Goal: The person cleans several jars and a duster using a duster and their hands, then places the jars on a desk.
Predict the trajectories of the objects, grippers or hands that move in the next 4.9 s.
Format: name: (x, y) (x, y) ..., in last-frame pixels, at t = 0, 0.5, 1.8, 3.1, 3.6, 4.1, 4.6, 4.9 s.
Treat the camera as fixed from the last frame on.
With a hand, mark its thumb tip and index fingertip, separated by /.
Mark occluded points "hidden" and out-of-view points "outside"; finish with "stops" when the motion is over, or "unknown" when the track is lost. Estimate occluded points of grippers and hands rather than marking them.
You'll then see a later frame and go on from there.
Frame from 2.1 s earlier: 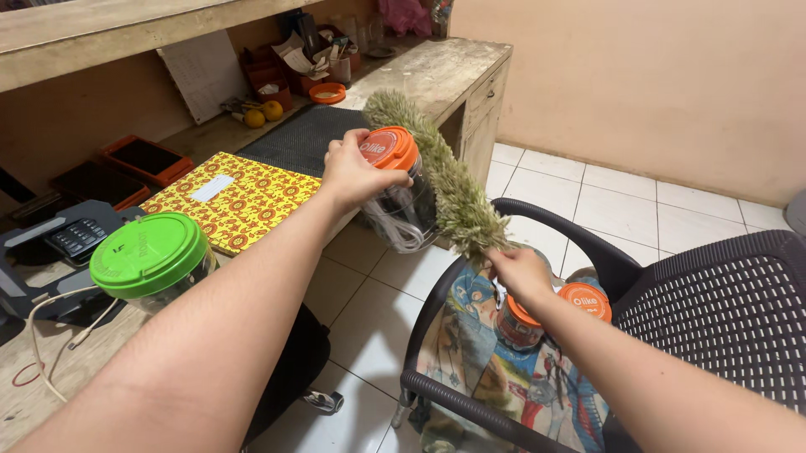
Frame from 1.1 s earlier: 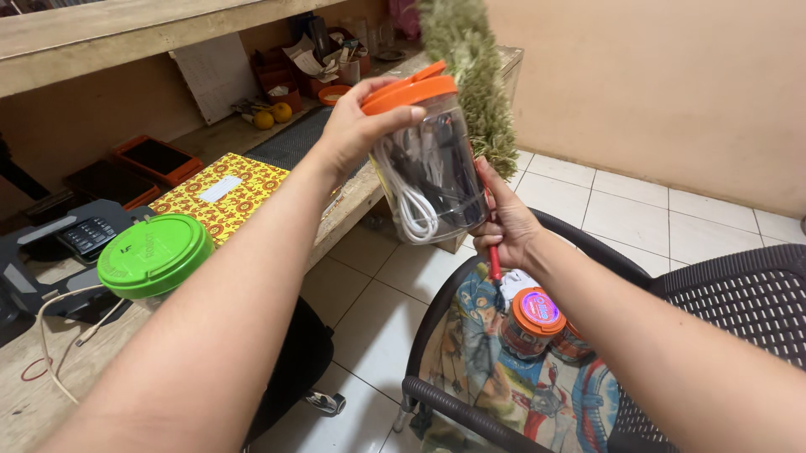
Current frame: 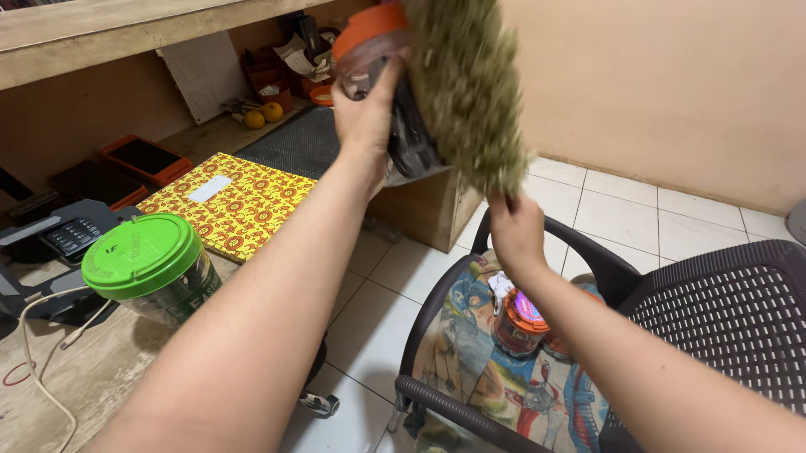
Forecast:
green fluffy duster with red handle: (471, 98) (494, 118) (508, 153) (521, 79) (444, 111) (491, 110) (472, 109) (482, 115)
clear cable jar with orange lid: (393, 94) (412, 89) (433, 91) (442, 126) (402, 136) (417, 105) (398, 110) (404, 109)
left hand: (401, 64)/(355, 64) (398, 55)/(386, 51) (408, 51)/(411, 51) (443, 89)/(427, 98) (383, 87)/(382, 93) (384, 66)/(405, 81) (365, 63)/(404, 80) (356, 69)/(408, 80)
right hand: (489, 184)/(494, 207) (509, 214)/(501, 244) (517, 231)/(512, 267) (509, 134)/(489, 151) (512, 214)/(509, 231) (515, 200)/(506, 244) stops

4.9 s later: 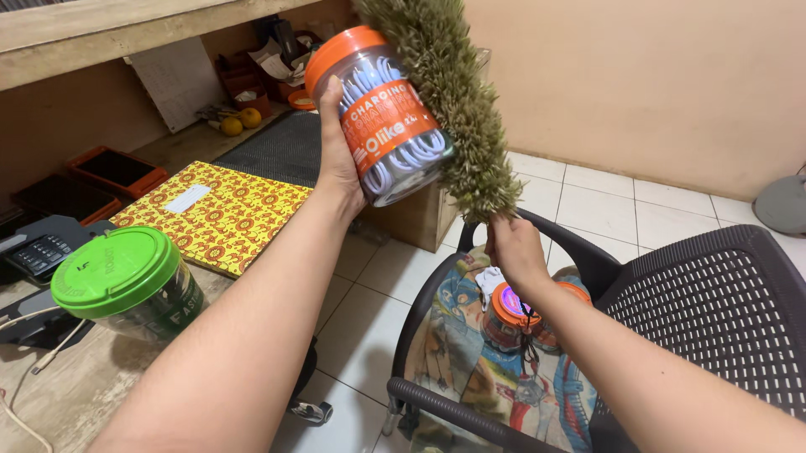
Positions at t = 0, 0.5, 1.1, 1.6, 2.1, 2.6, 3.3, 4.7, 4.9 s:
green fluffy duster with red handle: (460, 120) (469, 142) (475, 76) (488, 68) (365, 96) (475, 99) (481, 108) (472, 146) (434, 197)
clear cable jar with orange lid: (380, 118) (387, 108) (396, 105) (407, 107) (391, 125) (396, 114) (401, 116) (385, 108) (396, 105)
left hand: (330, 81)/(384, 88) (318, 76)/(393, 79) (323, 78)/(397, 83) (354, 73)/(387, 89) (345, 96)/(377, 92) (328, 78)/(399, 79) (331, 81)/(405, 81) (373, 87)/(335, 88) (385, 90)/(348, 89)
right hand: (497, 208)/(493, 250) (487, 211)/(486, 254) (478, 119)/(450, 166) (439, 139)/(454, 132) (491, 179)/(494, 178) (519, 178)/(516, 216) (529, 190)/(522, 228) (458, 197)/(435, 221) (431, 206)/(415, 229)

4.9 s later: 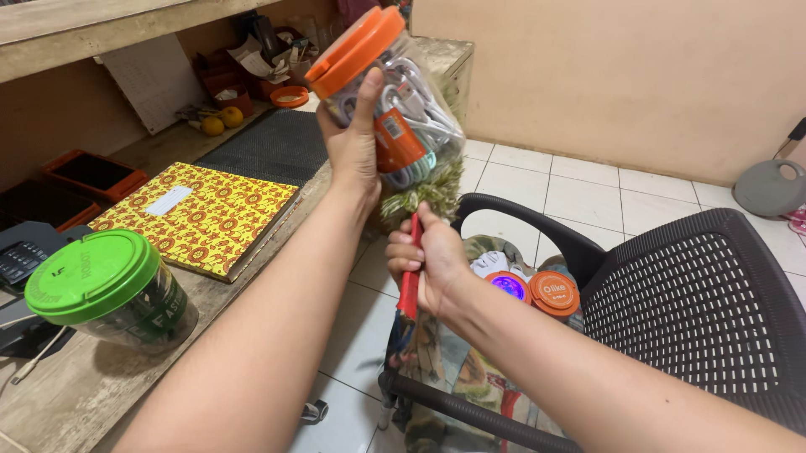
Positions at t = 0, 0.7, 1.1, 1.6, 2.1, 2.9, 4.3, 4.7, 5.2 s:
green fluffy duster with red handle: (428, 193) (435, 194) (451, 172) (467, 147) (435, 102) (353, 97) (271, 193) (278, 205) (329, 198)
clear cable jar with orange lid: (388, 101) (396, 108) (387, 110) (357, 126) (342, 129) (270, 192) (95, 362) (116, 356) (132, 332)
left hand: (376, 86)/(338, 85) (389, 91)/(347, 88) (378, 90)/(340, 88) (358, 105)/(310, 101) (348, 105)/(300, 99) (286, 173)/(210, 171) (160, 319)/(22, 393) (186, 324)/(52, 405) (288, 344)/(267, 371)
right hand: (425, 202)/(409, 225) (427, 200)/(414, 223) (433, 199)/(418, 227) (451, 188)/(432, 220) (426, 155)/(415, 194) (337, 168)/(336, 184) (294, 260)/(288, 279) (301, 270)/(296, 290) (343, 260)/(337, 278)

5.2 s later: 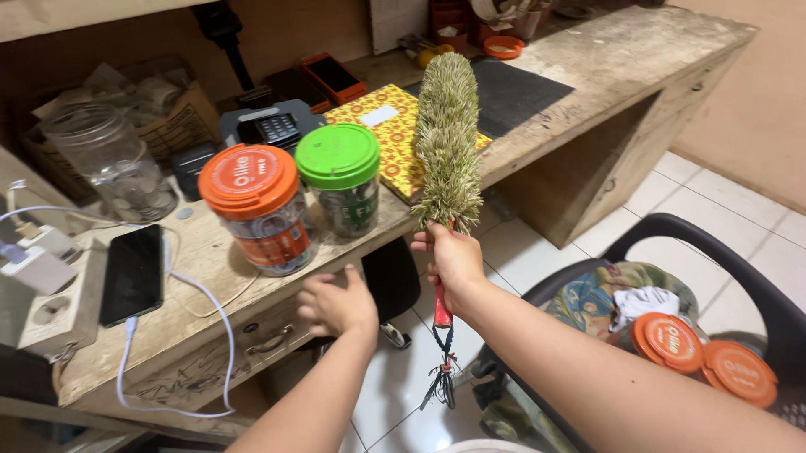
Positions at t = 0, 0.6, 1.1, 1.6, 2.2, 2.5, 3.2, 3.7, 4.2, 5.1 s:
green fluffy duster with red handle: (447, 164) (615, 199) (751, 257) (779, 289) (782, 289) (787, 298) (797, 285) (710, 177) (680, 161) (683, 160)
clear cable jar with orange lid: (662, 345) (662, 345) (662, 345) (662, 345) (688, 315) (700, 316) (706, 298) (693, 209) (673, 174) (689, 158)
left hand: (355, 268)/(331, 281) (541, 222)/(530, 224) (648, 262)/(633, 262) (662, 294)/(648, 287) (655, 335)/(647, 273) (665, 349)/(670, 276) (672, 308)/(656, 245) (662, 199)/(631, 151) (647, 161)/(613, 110) (661, 149)/(625, 91)
right hand: (432, 225)/(420, 237) (575, 254)/(555, 263) (690, 307)/(662, 312) (714, 333)/(689, 336) (721, 336)/(701, 341) (729, 345)/(709, 349) (735, 331)/(715, 332) (686, 258)/(648, 271) (664, 261)/(630, 274) (667, 258)/(634, 280)

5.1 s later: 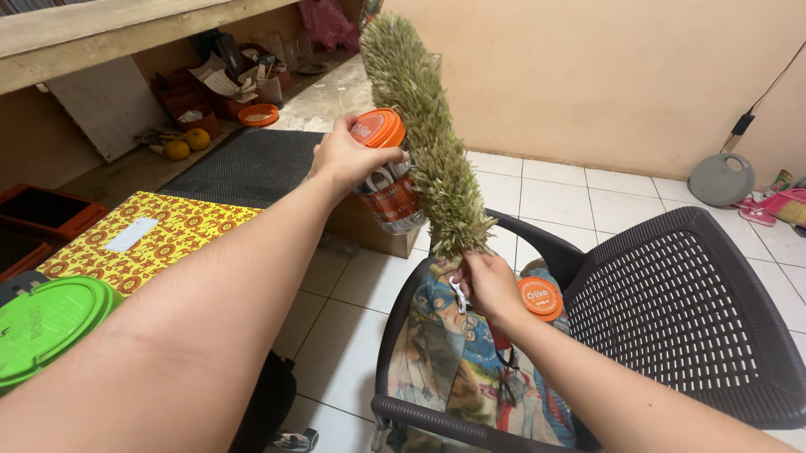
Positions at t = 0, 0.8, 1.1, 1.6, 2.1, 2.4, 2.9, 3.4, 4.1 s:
green fluffy duster with red handle: (431, 157) (478, 128) (489, 127) (498, 107) (497, 88) (475, 89) (411, 133) (419, 141) (431, 153)
clear cable jar with orange lid: (387, 174) (420, 157) (421, 142) (404, 103) (380, 94) (367, 103) (345, 131) (352, 153) (358, 147)
left hand: (402, 159)/(351, 118) (415, 137)/(385, 84) (419, 123)/(370, 46) (405, 60)/(348, 61) (400, 89)/(334, 88) (377, 86)/(332, 88) (352, 114)/(332, 106) (356, 133)/(334, 135) (350, 129)/(337, 135)
right hand: (469, 246)/(457, 280) (485, 160)/(463, 191) (479, 150)/(464, 178) (464, 119)/(455, 144) (439, 117)/(438, 135) (460, 128)/(438, 150) (478, 234)/(478, 258) (484, 260)/(485, 287) (488, 268)/(487, 298)

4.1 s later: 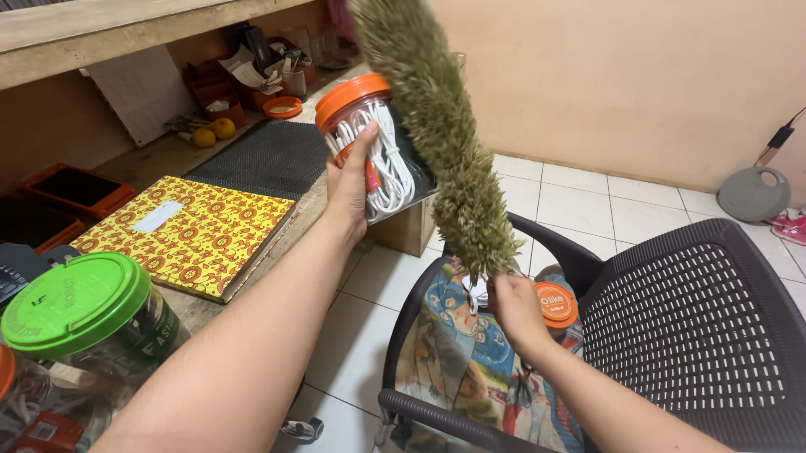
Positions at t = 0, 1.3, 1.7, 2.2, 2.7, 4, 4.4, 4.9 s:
green fluffy duster with red handle: (447, 157) (459, 192) (470, 113) (503, 110) (508, 100) (471, 145) (453, 136) (464, 194)
clear cable jar with orange lid: (377, 148) (392, 149) (403, 134) (408, 128) (411, 128) (399, 130) (383, 137) (410, 123)
left hand: (370, 130)/(355, 137) (376, 131)/(382, 131) (362, 121)/(406, 119) (361, 116)/(396, 119) (392, 113)/(406, 116) (386, 115)/(388, 114) (374, 112)/(378, 115) (376, 104)/(418, 103)
right hand: (500, 274)/(498, 304) (489, 264)/(492, 293) (492, 168)/(448, 192) (482, 159)/(451, 173) (450, 165)/(470, 170) (504, 234)/(513, 269) (508, 245)/(513, 274) (484, 217)/(466, 257)

